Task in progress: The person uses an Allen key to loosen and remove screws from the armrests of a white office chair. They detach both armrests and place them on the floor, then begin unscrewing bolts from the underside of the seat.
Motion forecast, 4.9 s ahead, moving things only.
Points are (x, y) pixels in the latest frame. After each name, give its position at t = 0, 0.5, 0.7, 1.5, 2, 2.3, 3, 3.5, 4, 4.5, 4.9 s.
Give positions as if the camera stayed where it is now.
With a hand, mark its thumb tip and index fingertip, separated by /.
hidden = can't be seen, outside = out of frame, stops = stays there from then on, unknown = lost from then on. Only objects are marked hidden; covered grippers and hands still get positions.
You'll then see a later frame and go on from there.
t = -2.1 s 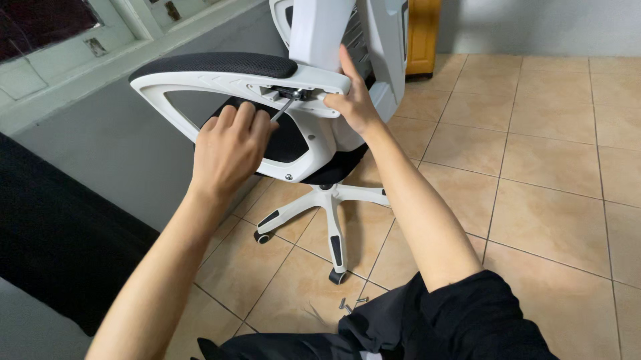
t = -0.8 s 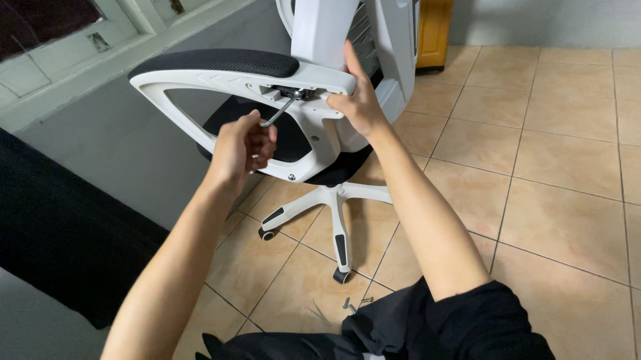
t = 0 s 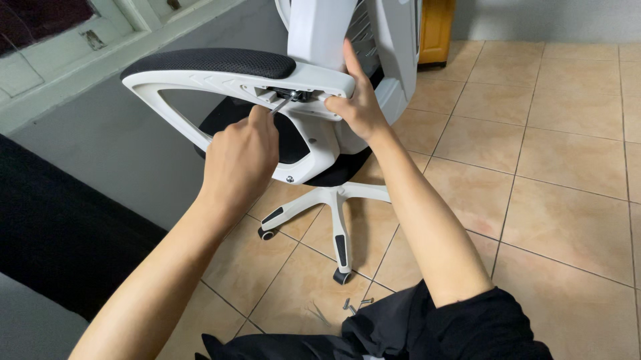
left hand: (270, 122)/(274, 117) (273, 131)/(246, 134) (274, 112)/(265, 128) (282, 103)/(276, 121) (285, 104)/(283, 109) (289, 102)/(274, 110) (277, 114)/(269, 114) (268, 111)/(277, 93) stops

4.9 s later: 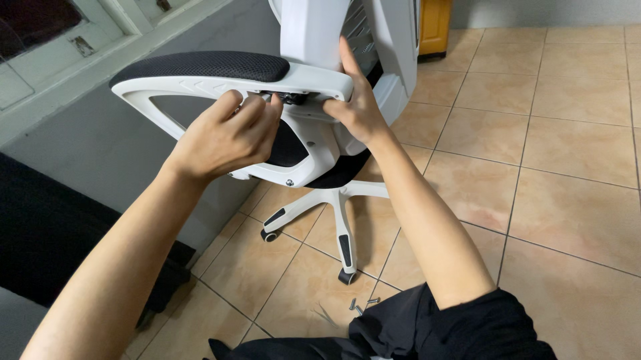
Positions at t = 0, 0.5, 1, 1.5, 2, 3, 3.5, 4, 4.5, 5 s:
silver Allen key: hidden hidden (282, 110) (277, 107) (269, 113) (278, 107) (271, 111) (274, 114) (276, 108) (271, 109)
left hand: (262, 116)/(270, 91) (260, 113)/(261, 101) (280, 119)/(281, 121) (243, 136)/(252, 107) (260, 107)/(261, 149) (277, 129)/(264, 113) (259, 107)/(249, 127) (262, 130)/(237, 132) (264, 120)/(269, 115) (250, 131)/(250, 116)

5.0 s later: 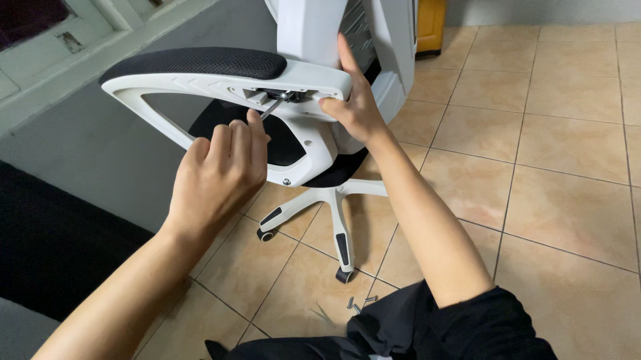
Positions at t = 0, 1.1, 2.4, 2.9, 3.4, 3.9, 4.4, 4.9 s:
silver Allen key: (270, 110) (279, 123) (276, 91) (313, 201) (330, 252) (339, 280) stops
metal screw: (284, 95) (287, 102) (284, 122) hidden hidden hidden hidden hidden
white armrest with black pad: (220, 85) (218, 90) (207, 94) (226, 119) (240, 139) (230, 91) (217, 83) (233, 46)
white-framed mesh backrest: (353, 44) (353, 44) (353, 44) (353, 44) (353, 44) (353, 44) (353, 44) outside
office chair with black seat and white wheeled base: (306, 162) (306, 162) (306, 162) (306, 162) (306, 162) (306, 162) (306, 162) (310, 124)
left hand: (248, 133)/(248, 116) (263, 136)/(276, 152) (293, 113)/(267, 123) (340, 276)/(334, 276) (345, 284)/(328, 273) (298, 172)/(272, 156) (311, 51)/(259, 60) unknown
right hand: (325, 104)/(342, 32) (326, 104)/(340, 30) (333, 103)/(327, 46) unknown

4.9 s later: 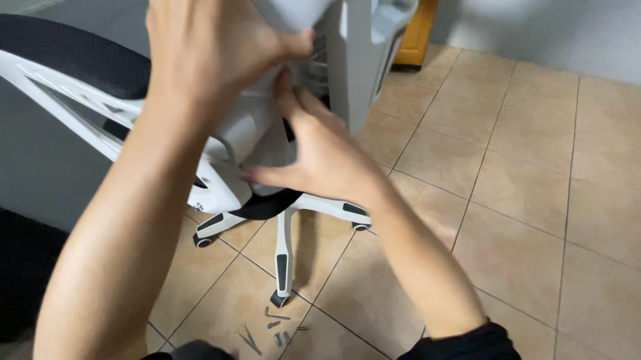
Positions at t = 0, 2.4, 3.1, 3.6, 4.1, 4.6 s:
white armrest with black pad: (115, 115) outside outside outside outside outside
white-framed mesh backrest: (325, 60) outside outside hidden outside hidden
office chair with black seat and white wheeled base: (250, 190) outside outside outside outside outside
right hand: (260, 158)/(292, 79) outside/(440, 10) outside unknown

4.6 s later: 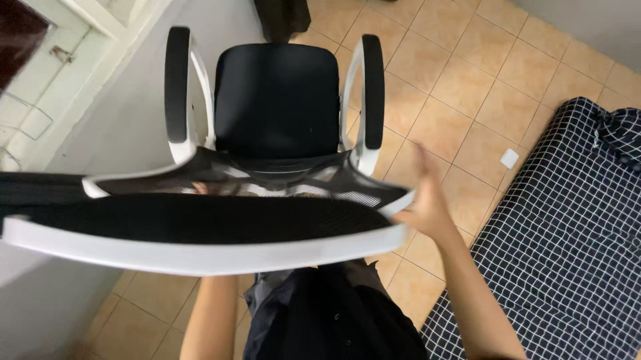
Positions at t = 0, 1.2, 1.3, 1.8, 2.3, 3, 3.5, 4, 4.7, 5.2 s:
white-framed mesh backrest: (245, 200) (222, 201) (223, 201) (198, 214) (199, 248) (162, 223) (140, 158) (243, 31) (297, 41) (294, 64)
office chair with black seat and white wheeled base: (277, 102) (328, 96) (324, 97) (329, 98) (308, 102) stops
white armrest with black pad: (371, 95) (400, 151) (399, 148) (402, 154) (412, 167) (391, 174) (347, 138) stops
left hand: (231, 187)/(232, 175) (322, 252)/(307, 242) (320, 251)/(303, 240) (276, 270)/(256, 270) (280, 305)/(255, 317) (225, 284)/(186, 299) (314, 219)/(268, 195) (270, 154)/(269, 140) (201, 77)/(165, 46) (171, 118)/(136, 105)
right hand: (386, 207)/(412, 162) (349, 203)/(345, 191) (350, 202)/(344, 190) (365, 201)/(348, 189) (346, 186)/(347, 175) (353, 221)/(346, 205) (269, 281)/(259, 184) (330, 63)/outside (428, 8)/outside (406, 63)/(430, 27)

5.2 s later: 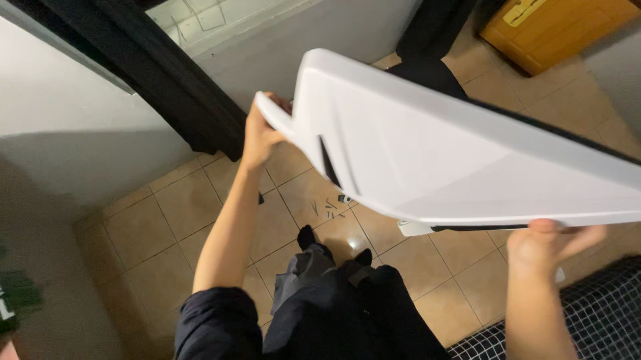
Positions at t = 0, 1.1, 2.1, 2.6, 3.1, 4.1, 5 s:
white armrest with black pad: (308, 108) (308, 108) (308, 108) (308, 108) (308, 108) (308, 108) (322, 123)
white-framed mesh backrest: (431, 155) (253, 225) (338, 268) (389, 306) (392, 303) (396, 301) (369, 238)
left hand: (298, 132)/(278, 102) (212, 219)/(226, 207) (294, 243)/(299, 233) (369, 284)/(384, 272) (403, 267)/(406, 266) (399, 245)/(402, 243) (289, 160)/(288, 161)
right hand: (538, 222)/(582, 201) (290, 250)/(307, 232) (330, 287)/(337, 272) (400, 286)/(413, 283) unknown

